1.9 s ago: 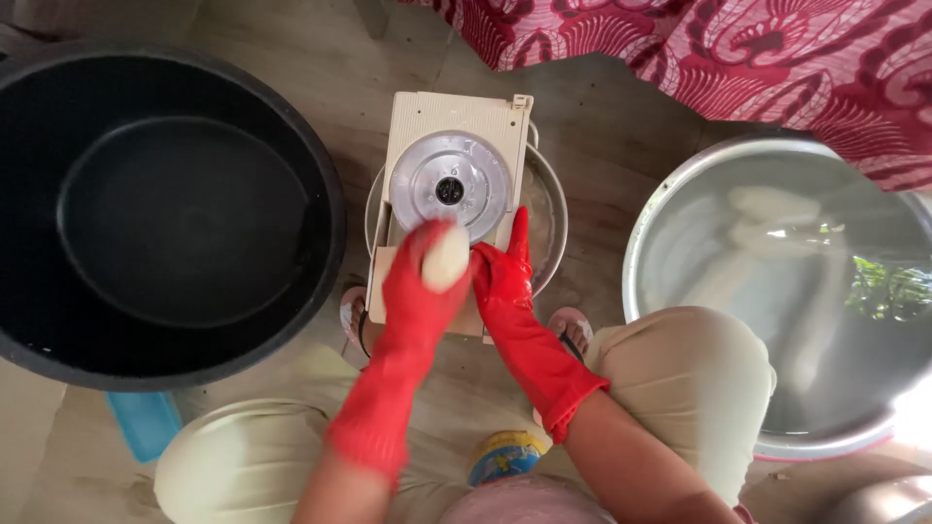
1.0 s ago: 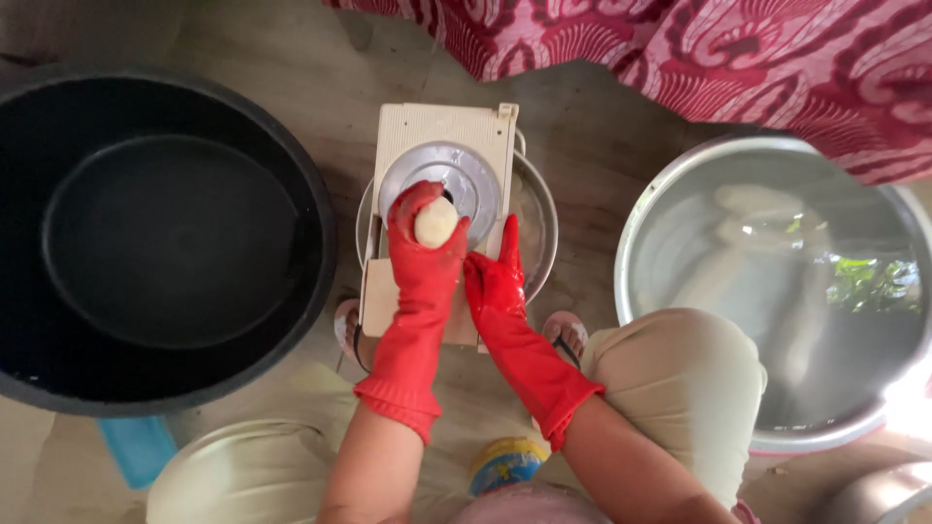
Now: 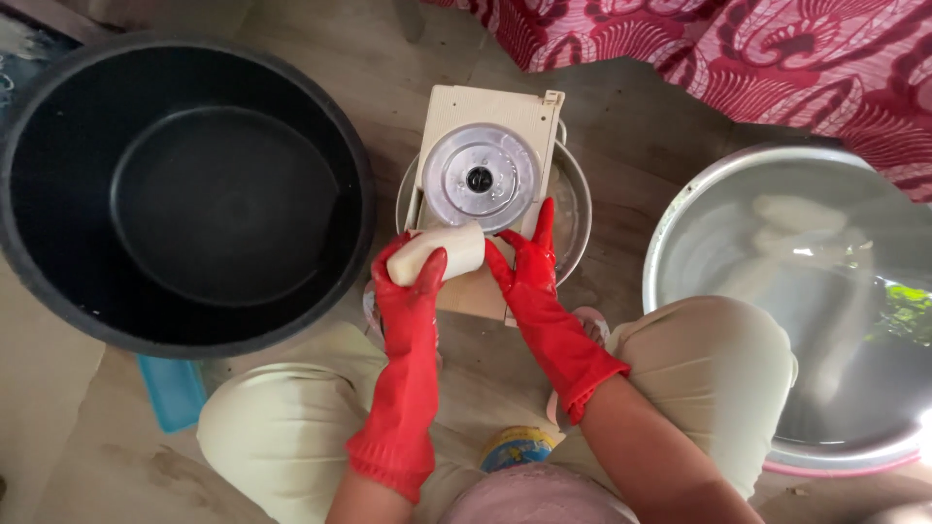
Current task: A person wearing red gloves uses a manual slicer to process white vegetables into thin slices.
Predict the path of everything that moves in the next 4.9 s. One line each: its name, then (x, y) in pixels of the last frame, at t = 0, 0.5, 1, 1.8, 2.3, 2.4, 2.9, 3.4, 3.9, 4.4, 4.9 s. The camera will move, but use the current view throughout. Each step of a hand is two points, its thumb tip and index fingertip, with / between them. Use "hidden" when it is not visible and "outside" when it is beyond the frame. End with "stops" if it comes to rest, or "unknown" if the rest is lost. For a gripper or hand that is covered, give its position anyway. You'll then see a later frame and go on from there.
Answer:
peeled white vegetable piece: (440, 253) (446, 256) (465, 269) (466, 278) (464, 282) (471, 242) (477, 219) (473, 204) (472, 208) (472, 219) (466, 232)
left hand: (442, 245)/(401, 238) (475, 269)/(432, 221) (489, 285)/(460, 239) (487, 289)/(457, 241) (479, 302)/(458, 251) (494, 253)/(461, 206) (497, 236)/(464, 190) (491, 212)/(459, 169) (491, 221)/(458, 178) (494, 230)/(460, 187) (487, 243)/(455, 201)

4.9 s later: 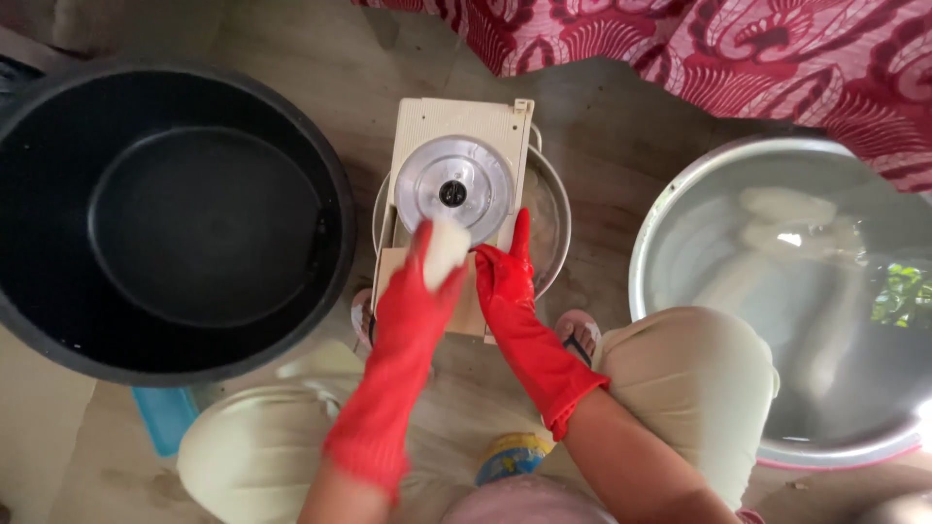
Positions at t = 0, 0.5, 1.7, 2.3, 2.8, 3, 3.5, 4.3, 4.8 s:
peeled white vegetable piece: (444, 252) (442, 264) (439, 283) (438, 282) (445, 279) (446, 210) (452, 215) (450, 258) (449, 252)
left hand: (466, 262)/(432, 220) (463, 278)/(428, 235) (445, 304)/(445, 262) (470, 283)/(443, 252) (480, 272)/(445, 248) (483, 207)/(454, 182) (487, 211)/(458, 186) (483, 248)/(452, 230) (481, 243)/(449, 224)

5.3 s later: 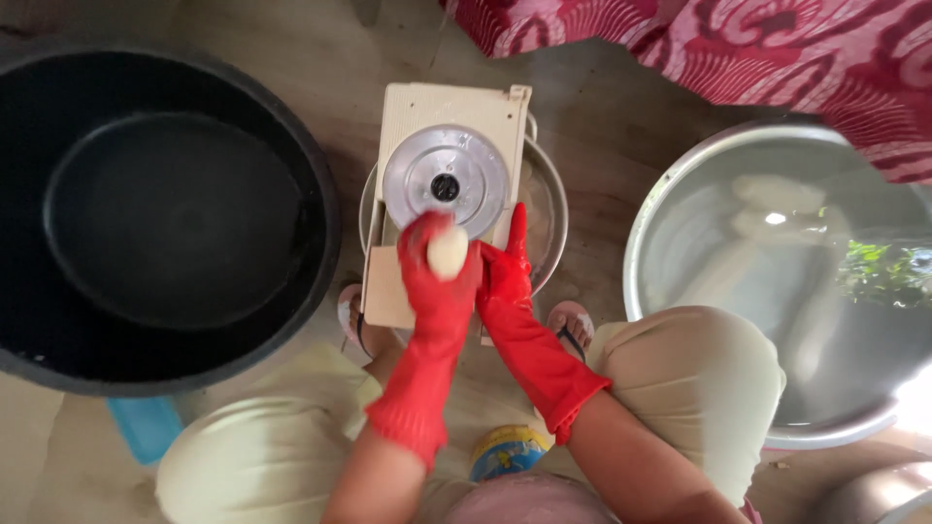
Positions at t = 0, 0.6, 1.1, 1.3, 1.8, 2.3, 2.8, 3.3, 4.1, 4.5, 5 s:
peeled white vegetable piece: (447, 252) (449, 209) (452, 210) (443, 297) (440, 298) (440, 299) (437, 300) (437, 301) (446, 209) (444, 219) (449, 208)
left hand: (479, 241)/(449, 222) (485, 205)/(453, 180) (490, 203)/(457, 180) (480, 290)/(447, 271) (477, 290)/(445, 268) (477, 293)/(446, 273) (475, 292)/(442, 273) (474, 294)/(443, 274) (485, 204)/(450, 181) (482, 208)/(444, 190) (485, 210)/(451, 189)

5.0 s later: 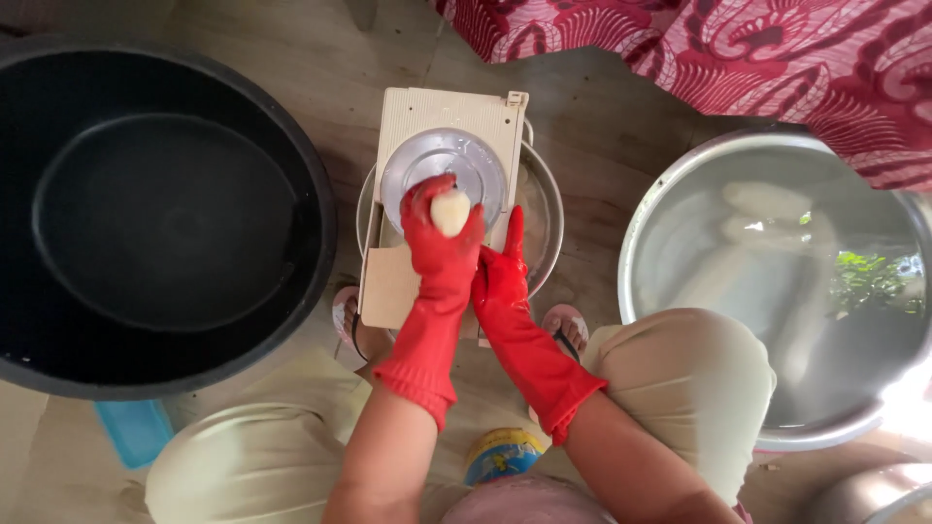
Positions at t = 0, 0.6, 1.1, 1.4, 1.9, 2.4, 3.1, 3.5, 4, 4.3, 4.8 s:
peeled white vegetable piece: (450, 213) (442, 202) (440, 263) (449, 209) (442, 245) (443, 250) (440, 198) (443, 220) (408, 256) (409, 256) (402, 265)
beige slicer with round disc: (443, 213) (446, 213) (448, 208) (447, 206) (450, 209) (449, 212) (446, 210) (442, 216) (459, 211) (432, 208) (419, 214)
left hand: (485, 215)/(453, 193) (482, 206)/(451, 174) (470, 267)/(447, 240) (484, 208)/(456, 186) (475, 242)/(453, 224) (477, 246)/(452, 230) (475, 191)/(452, 175) (478, 211)/(454, 196) (435, 248)/(400, 230) (445, 248)/(411, 219) (442, 258)/(394, 230)
right hand: (474, 268)/(465, 247) (473, 263)/(466, 250) (473, 260)/(476, 237) (472, 254)/(473, 236) (469, 260)/(467, 242) (464, 261)/(464, 245) (468, 259)/(466, 238) (470, 265)/(461, 249) (504, 260)/(519, 239) (489, 267)/(491, 242) (469, 257)/(474, 218)

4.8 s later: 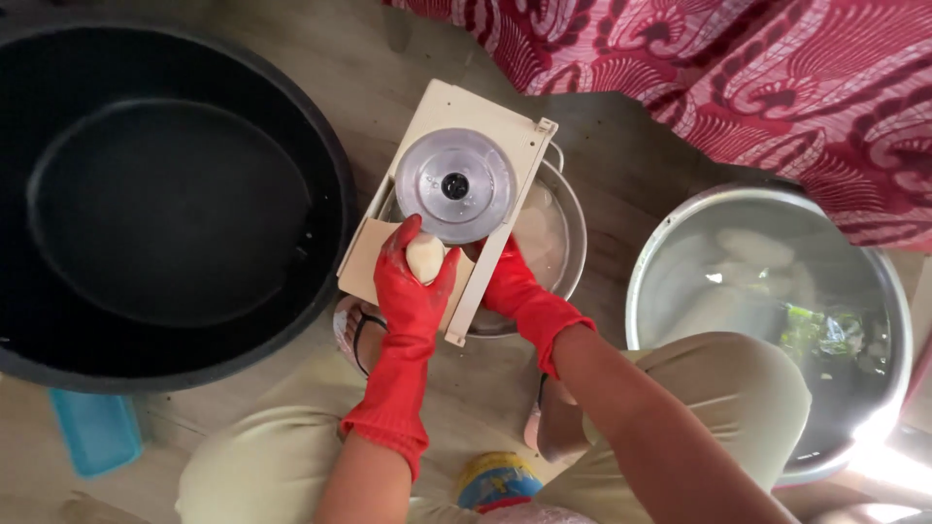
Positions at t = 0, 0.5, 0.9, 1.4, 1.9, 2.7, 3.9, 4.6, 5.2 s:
bunch of thin white vegetable slices: (539, 233) (549, 228) (544, 229) (522, 246) (530, 235) (540, 220) (547, 228) (549, 220) (548, 229)
right hand: (479, 261)/(488, 224) (506, 220)/(522, 211) (502, 209)/(514, 212) (520, 214)/(528, 231) (520, 226)/(540, 227) (506, 248)/(539, 224) (475, 244)/(488, 242) (501, 239)/(523, 223) (506, 246)/(524, 241)

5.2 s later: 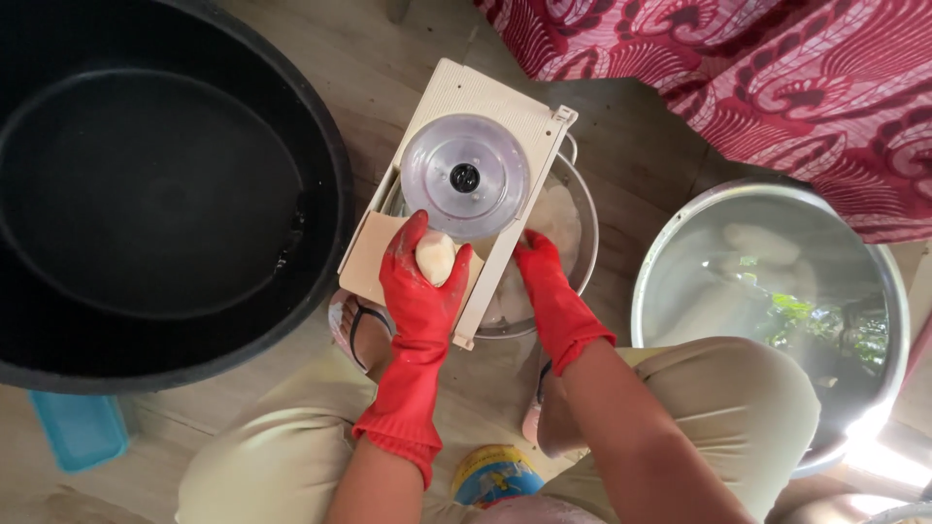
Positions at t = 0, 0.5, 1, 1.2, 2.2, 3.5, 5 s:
bunch of thin white vegetable slices: (553, 221) (540, 218) (524, 280) (526, 286) (546, 236) (553, 218) (534, 245)
right hand: (509, 237)/(526, 231) (518, 229)/(543, 227) (522, 222)/(538, 184) (507, 228)/(526, 204) (504, 228)/(508, 243) (500, 212)/(521, 194) (542, 234)/(547, 227)

